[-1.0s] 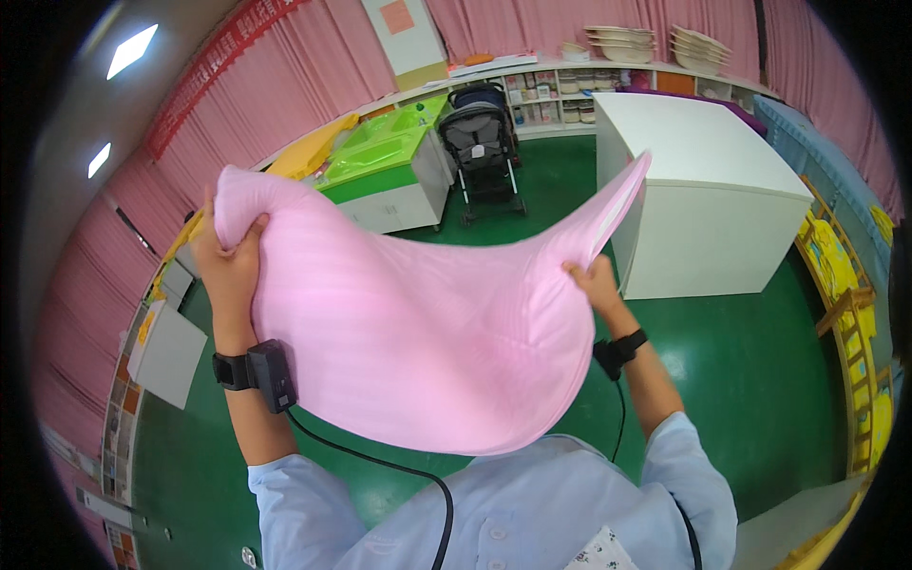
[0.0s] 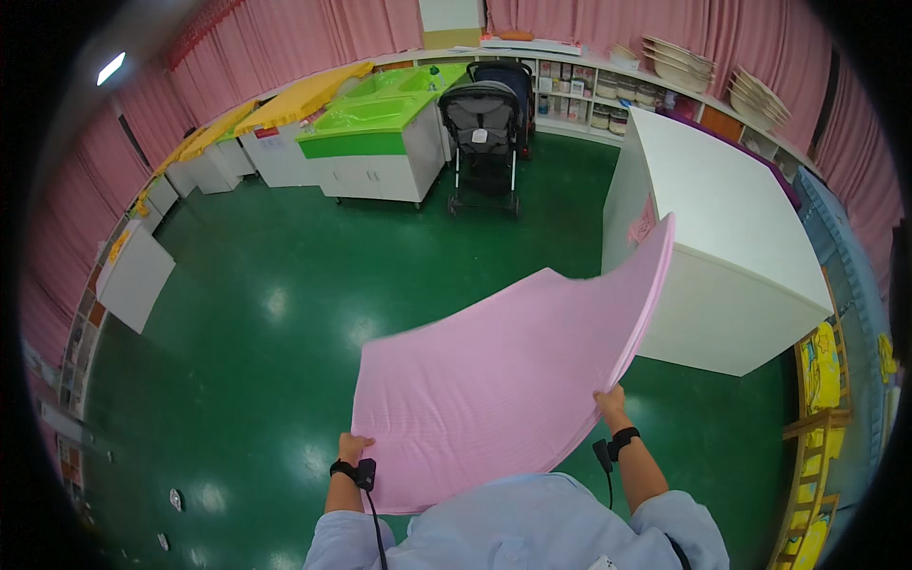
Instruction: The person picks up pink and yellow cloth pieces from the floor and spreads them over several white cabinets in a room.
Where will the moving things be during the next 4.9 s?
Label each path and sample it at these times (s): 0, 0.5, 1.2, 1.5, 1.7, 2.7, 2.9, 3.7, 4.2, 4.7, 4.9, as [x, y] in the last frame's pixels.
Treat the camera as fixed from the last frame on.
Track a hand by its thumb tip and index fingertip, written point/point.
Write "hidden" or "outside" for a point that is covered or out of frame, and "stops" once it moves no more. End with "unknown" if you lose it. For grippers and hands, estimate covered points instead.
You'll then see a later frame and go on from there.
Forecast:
pink cloth: [492, 388] [486, 402] [452, 405] [407, 408] [418, 411] [439, 380] [436, 367] [406, 285] [509, 274] [667, 209] [676, 195]
left hand: [375, 441]/[367, 440] [372, 465]/[363, 465] [300, 467]/[297, 453] [258, 491]/[258, 492] [247, 487]/[249, 488] [316, 475]/[302, 469] [323, 452]/[312, 443] [343, 371]/[337, 353] [402, 340]/[402, 329] [559, 232]/[553, 218] [565, 192]/[562, 176]
right hand: [594, 396]/[609, 383] [590, 426]/[602, 411] [571, 402]/[577, 406] [549, 440]/[548, 441] [537, 448]/[538, 448] [606, 382]/[606, 389] [592, 362]/[595, 359] [551, 318]/[561, 314] [634, 441]/[666, 427] [743, 343]/[747, 349] [783, 327]/[786, 329]

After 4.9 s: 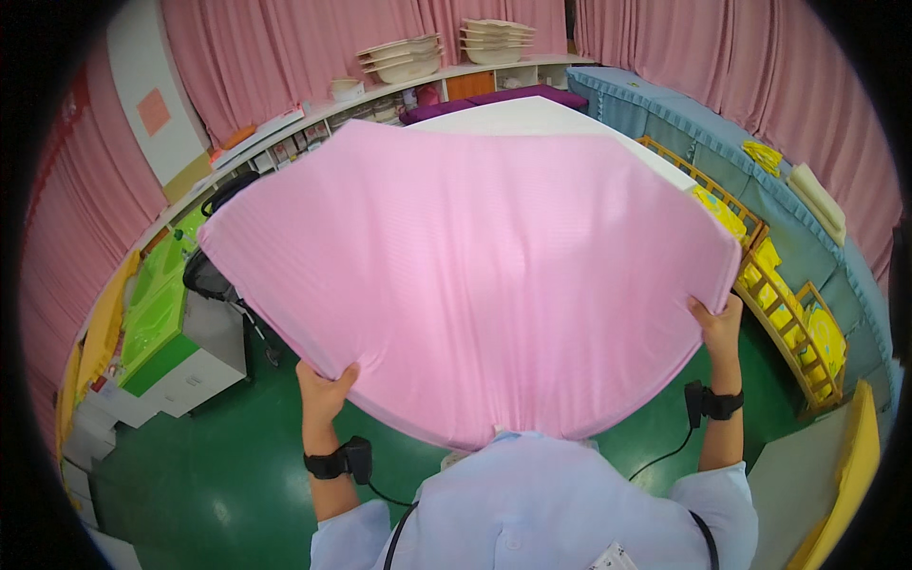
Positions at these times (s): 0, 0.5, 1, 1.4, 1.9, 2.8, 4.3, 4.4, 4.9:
pink cloth: [484, 271] [518, 178] [556, 177] [558, 163] [546, 139] [572, 155] [628, 95] [628, 95] hidden
left hand: [351, 368]/[335, 345] [389, 303]/[371, 291] [402, 354]/[396, 360] [424, 358]/[415, 380] [451, 337]/[437, 364] [494, 306]/[477, 322] [722, 284]/[746, 281] [756, 314]/[786, 315] [855, 351]/[883, 360]
right hand: [703, 306]/[705, 302] [709, 273]/[716, 269] [706, 236]/[716, 234] [699, 214]/[709, 216] [688, 203]/[697, 211] [681, 182]/[688, 184] [720, 537]/outside unknown

